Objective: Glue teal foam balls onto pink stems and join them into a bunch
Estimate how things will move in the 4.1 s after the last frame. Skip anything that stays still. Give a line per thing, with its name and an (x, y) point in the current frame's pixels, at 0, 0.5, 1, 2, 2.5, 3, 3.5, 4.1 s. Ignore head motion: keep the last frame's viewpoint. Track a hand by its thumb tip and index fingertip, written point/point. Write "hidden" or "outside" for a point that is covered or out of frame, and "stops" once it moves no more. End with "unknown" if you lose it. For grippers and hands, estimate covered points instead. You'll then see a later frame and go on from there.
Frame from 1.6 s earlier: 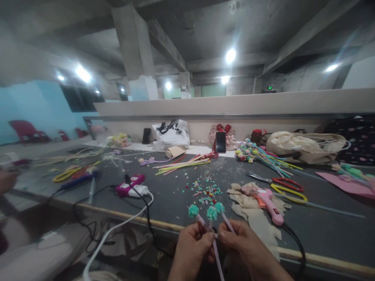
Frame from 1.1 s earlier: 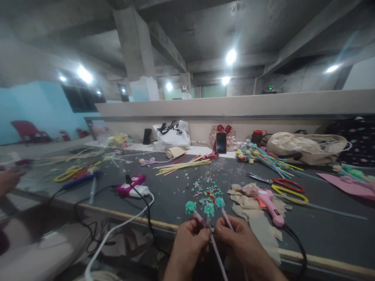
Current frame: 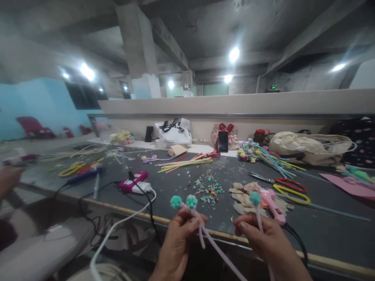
pink stem sprig with teal foam balls: (195, 214) (201, 216) (201, 221) (204, 217) (206, 219) (205, 220) (205, 220) (209, 215)
pink stem with single teal foam ball: (260, 222) (223, 230) (229, 228) (231, 224) (227, 225) (230, 225) stops
left hand: (201, 218)/(198, 218) (207, 221)/(206, 224) (211, 225)/(206, 224) (214, 220)/(210, 219) (214, 224)/(214, 224) (214, 224)/(214, 231) (216, 227)/(214, 231) (218, 223)/(220, 231)
right hand: (234, 227)/(233, 232) (211, 238)/(204, 244) (212, 232)/(216, 242) (216, 227)/(219, 237) (216, 231)/(220, 243) (214, 233)/(219, 243) (216, 233)/(219, 243) (216, 228)/(220, 238)

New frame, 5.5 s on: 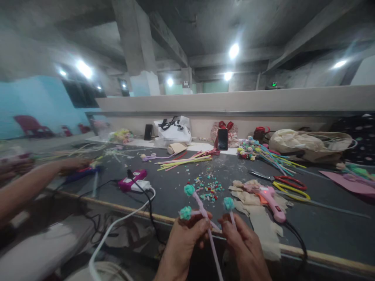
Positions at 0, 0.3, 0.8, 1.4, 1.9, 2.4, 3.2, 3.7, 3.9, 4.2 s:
pink stem sprig with teal foam balls: (203, 212) (201, 213) (203, 214) (203, 215) (199, 213) (198, 214) (204, 213) (205, 214) (207, 215) (211, 215)
pink stem with single teal foam ball: (233, 222) (230, 222) (219, 224) (217, 217) (213, 214) (214, 217) (217, 219) (217, 223) stops
left hand: (210, 220)/(211, 219) (207, 217)/(208, 215) (211, 221)/(209, 217) (213, 223)/(215, 222) (209, 220)/(205, 219) (209, 220)/(204, 217) (210, 221)/(209, 215) (210, 219)/(209, 218) (213, 221)/(213, 221) (216, 222)/(218, 222)
right hand: (225, 224)/(220, 232) (228, 225)/(218, 226) (216, 227)/(219, 233) (213, 219)/(216, 221) (211, 224)/(211, 230) (212, 223)/(210, 222) (214, 225)/(212, 226) (214, 229)/(214, 234) (214, 230)/(213, 234) (217, 229)/(215, 232)

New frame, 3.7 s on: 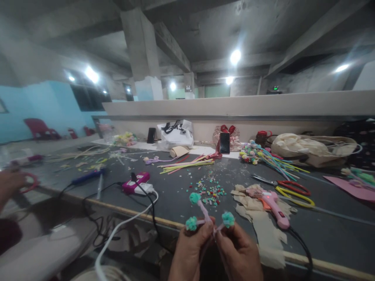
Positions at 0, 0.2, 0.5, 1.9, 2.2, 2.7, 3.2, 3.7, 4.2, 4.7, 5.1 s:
pink stem sprig with teal foam balls: (207, 219) (210, 219) (213, 219) (209, 221) (209, 221) (211, 222) (214, 233) (206, 221) (205, 223) (208, 222) (214, 226)
pink stem with single teal foam ball: (220, 227) (220, 226) (222, 227) (219, 224) (220, 226) (224, 235) (228, 246) (216, 220) (217, 222) (219, 225) (226, 232)
left hand: (212, 223)/(211, 222) (216, 226)/(216, 225) (219, 226)/(221, 227) (215, 227)/(215, 228) (217, 230)/(217, 231) (219, 236)/(216, 229) (224, 248)/(225, 236) (212, 225)/(209, 224) (212, 227)/(206, 228) (214, 226)/(211, 217) (220, 235)/(213, 220)
right hand: (217, 233)/(217, 239) (217, 234)/(216, 239) (220, 234)/(218, 237) (228, 255)/(219, 246) (226, 252)/(216, 245) (219, 229)/(218, 235) (222, 235)/(221, 235) (220, 228)/(221, 237) (218, 237)/(211, 248) (219, 240)/(217, 246) (219, 237)/(217, 235)

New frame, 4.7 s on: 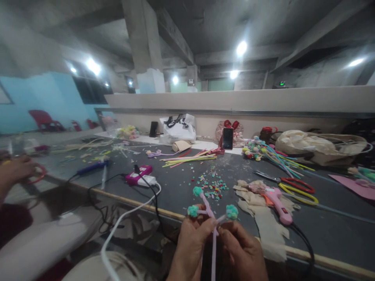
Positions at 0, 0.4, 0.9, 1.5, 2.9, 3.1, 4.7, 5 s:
pink stem sprig with teal foam balls: (211, 215) (216, 219) (220, 221) (219, 207) (208, 265) outside outside outside
pink stem with single teal foam ball: (222, 219) (228, 225) (232, 227) (229, 208) (217, 250) (212, 267) hidden hidden
left hand: (217, 219)/(214, 211) (223, 228)/(215, 213) (225, 234)/(224, 215) (224, 211)/(217, 197) (196, 239)/(213, 260) unknown
right hand: (221, 232)/(219, 238) (221, 230)/(219, 228) (223, 230)/(221, 231) (219, 223)/(213, 212) (223, 267)/(225, 279) outside outside outside

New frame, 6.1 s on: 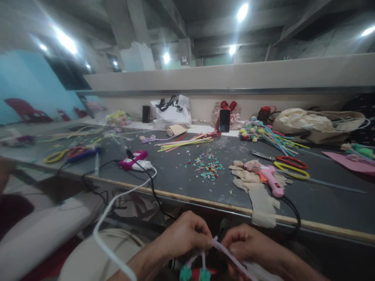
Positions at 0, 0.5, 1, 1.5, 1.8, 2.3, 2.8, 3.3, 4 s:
pink stem sprig with teal foam balls: (205, 248) (202, 241) (223, 259) (211, 247) (205, 274) (220, 254) (208, 247) (213, 268) (209, 250)
left hand: (210, 246)/(212, 249) (208, 233)/(207, 238) (221, 263)/(225, 268) (216, 235)/(216, 241) (212, 248)/(217, 253) (219, 257)/(223, 254) (214, 233)/(220, 236) (218, 259)/(221, 264) (215, 239)/(217, 246)
right hand: (230, 258)/(222, 256) (231, 252)/(222, 246) (229, 235)/(227, 238) (233, 256)/(236, 271) (230, 242)/(235, 249) (230, 238)/(231, 250) (226, 249)/(230, 268) (230, 239)/(234, 252) (224, 274)/(229, 268)

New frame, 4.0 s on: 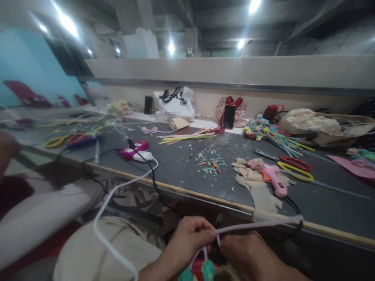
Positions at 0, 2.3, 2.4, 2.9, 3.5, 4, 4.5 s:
pink stem sprig with teal foam balls: (207, 244) (189, 201) (191, 202) (193, 197) (202, 194) (204, 201) (214, 224)
pink stem with single teal foam ball: hidden (197, 202) (199, 202) (201, 201) (209, 197) (210, 211) (221, 237)
left hand: (215, 234)/(217, 240) (195, 207)/(193, 204) (196, 206)/(194, 204) (199, 205)/(200, 204) (205, 202)/(207, 201) (205, 211)/(206, 218) (212, 235)/(206, 241)
right hand: (222, 267)/(227, 262) (197, 217)/(195, 220) (196, 216)/(193, 219) (198, 216)/(198, 225) (203, 204)/(204, 201) (207, 212)/(204, 209) (218, 223)/(216, 218)

